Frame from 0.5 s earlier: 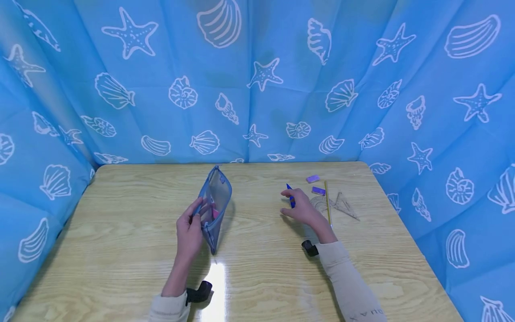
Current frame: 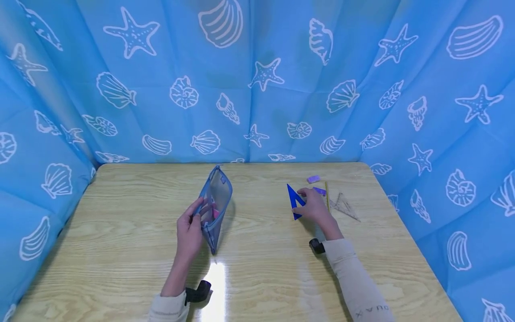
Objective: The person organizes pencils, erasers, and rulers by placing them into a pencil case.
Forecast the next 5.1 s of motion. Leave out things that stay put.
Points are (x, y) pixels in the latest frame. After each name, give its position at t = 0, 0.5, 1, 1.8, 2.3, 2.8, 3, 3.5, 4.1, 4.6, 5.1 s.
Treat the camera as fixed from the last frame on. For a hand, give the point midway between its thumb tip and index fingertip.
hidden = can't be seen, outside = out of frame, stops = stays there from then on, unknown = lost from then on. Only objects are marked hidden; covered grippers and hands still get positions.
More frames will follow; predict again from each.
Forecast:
blue triangle ruler: (295, 202) (295, 202) (291, 204) (290, 204) (293, 203) (293, 201) (293, 201) (289, 202) (270, 201) (253, 201) (240, 197)
right hand: (298, 198) (299, 199) (297, 202) (293, 204) (294, 199) (294, 199) (294, 199) (290, 198) (273, 197) (254, 197) (240, 191)

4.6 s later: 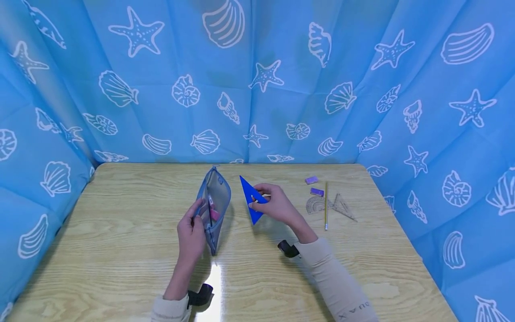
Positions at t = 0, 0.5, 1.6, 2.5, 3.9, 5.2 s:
blue triangle ruler: (253, 199) (240, 196) (227, 192) (216, 211) stops
right hand: (253, 196) (240, 190) (231, 187) (221, 195) (287, 202) (329, 198)

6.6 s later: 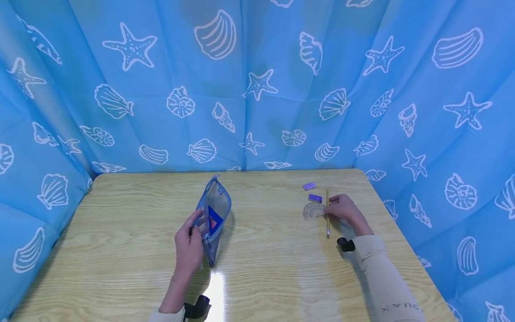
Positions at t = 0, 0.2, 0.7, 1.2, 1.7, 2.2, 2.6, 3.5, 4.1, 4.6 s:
yellow pencil: (327, 213) (327, 213) (323, 209) (319, 207) (315, 207) (310, 208) (293, 213) (259, 216) (238, 205) (234, 196)
right hand: (329, 203) (328, 204) (325, 199) (322, 194) (318, 195) (312, 197) (295, 200) (261, 204) (241, 197) (236, 186)

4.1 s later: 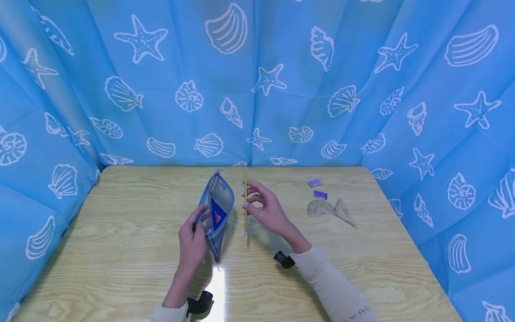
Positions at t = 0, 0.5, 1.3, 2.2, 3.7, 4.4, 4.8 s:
yellow pencil: (245, 200) (241, 191) (224, 186) (219, 198) (213, 215) stops
right hand: (248, 192) (243, 181) (230, 176) (223, 189) (259, 199) (289, 211) (308, 207)

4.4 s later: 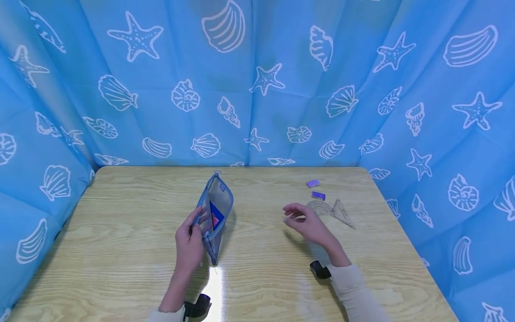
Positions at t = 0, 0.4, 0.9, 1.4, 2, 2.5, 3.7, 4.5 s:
dark purple eraser: (318, 196) (318, 196) (318, 196) (319, 197) (311, 195) (304, 196) (306, 194) (298, 192)
right hand: (287, 211) (307, 207) (325, 201) (328, 199) (318, 195) (306, 193) (308, 192) (300, 192)

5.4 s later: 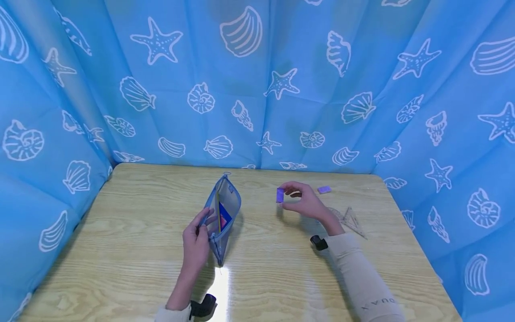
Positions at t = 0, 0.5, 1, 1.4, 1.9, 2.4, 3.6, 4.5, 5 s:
dark purple eraser: (280, 195) (265, 192) (254, 193) (247, 194) (242, 195) (239, 194) (228, 210) stops
right hand: (284, 195) (268, 192) (258, 193) (252, 194) (247, 193) (244, 192) (266, 191) (301, 193) (317, 193)

